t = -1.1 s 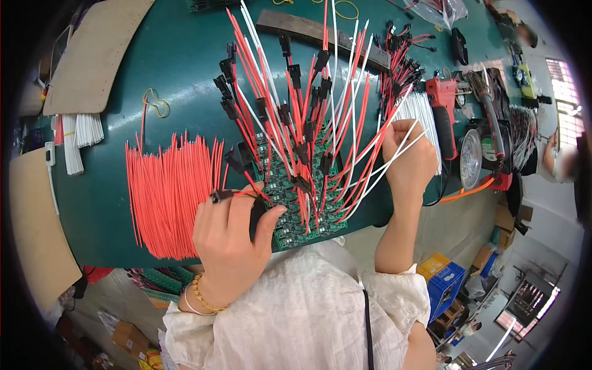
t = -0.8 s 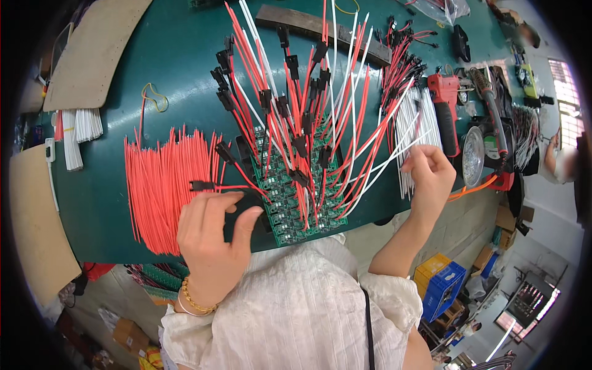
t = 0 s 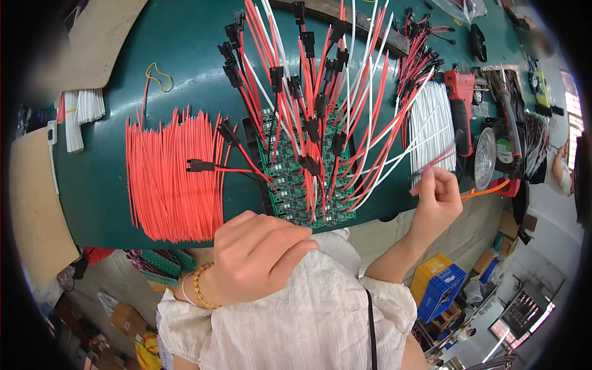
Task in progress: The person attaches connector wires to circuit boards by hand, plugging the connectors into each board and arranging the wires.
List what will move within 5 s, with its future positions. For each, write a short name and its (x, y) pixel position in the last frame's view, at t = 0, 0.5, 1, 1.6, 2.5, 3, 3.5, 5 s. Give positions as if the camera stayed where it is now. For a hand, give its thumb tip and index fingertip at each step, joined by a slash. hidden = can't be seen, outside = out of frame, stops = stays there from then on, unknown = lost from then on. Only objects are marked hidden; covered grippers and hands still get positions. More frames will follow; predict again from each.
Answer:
red and black connector wire: (438, 158) (420, 128) (427, 182) (369, 259) (294, 268) (299, 256) (266, 178) (254, 178)
left hand: (308, 241)/(301, 233) (301, 236)/(294, 228) (350, 255)/(356, 242) (323, 268)/(326, 262) (279, 239)/(283, 225) (274, 233)/(279, 219) (281, 208)/(272, 209) (274, 248)/(276, 239)
right hand: (424, 167)/(428, 168) (419, 152)/(422, 142) (441, 188)/(440, 190) (331, 262)/(344, 258) (311, 245)/(298, 230) (321, 239)/(305, 218) (400, 175)/(402, 168) (323, 251)/(308, 241)

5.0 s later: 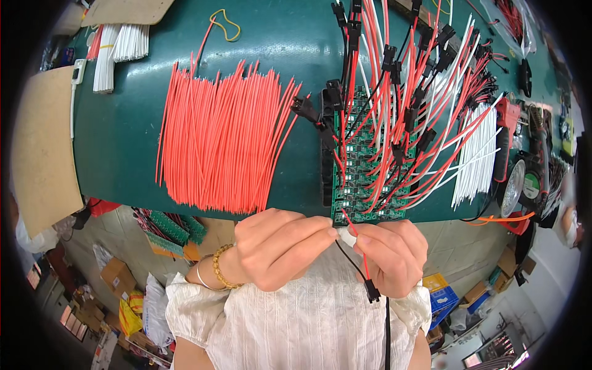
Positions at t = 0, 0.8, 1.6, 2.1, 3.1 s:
red and black connector wire: (358, 259) (345, 167) stops
red and black connector wire: hidden hidden (485, 214) (379, 260) (350, 259)
left hand: (317, 233)/(326, 224) (328, 203)/(323, 190) (374, 260)/(390, 239) (352, 256)/(358, 251) (325, 236)/(328, 229)
right hand: (362, 245)/(358, 232) (462, 159)/(466, 160) (479, 219)/(471, 224) (362, 261)/(370, 256) (341, 239)/(353, 236)

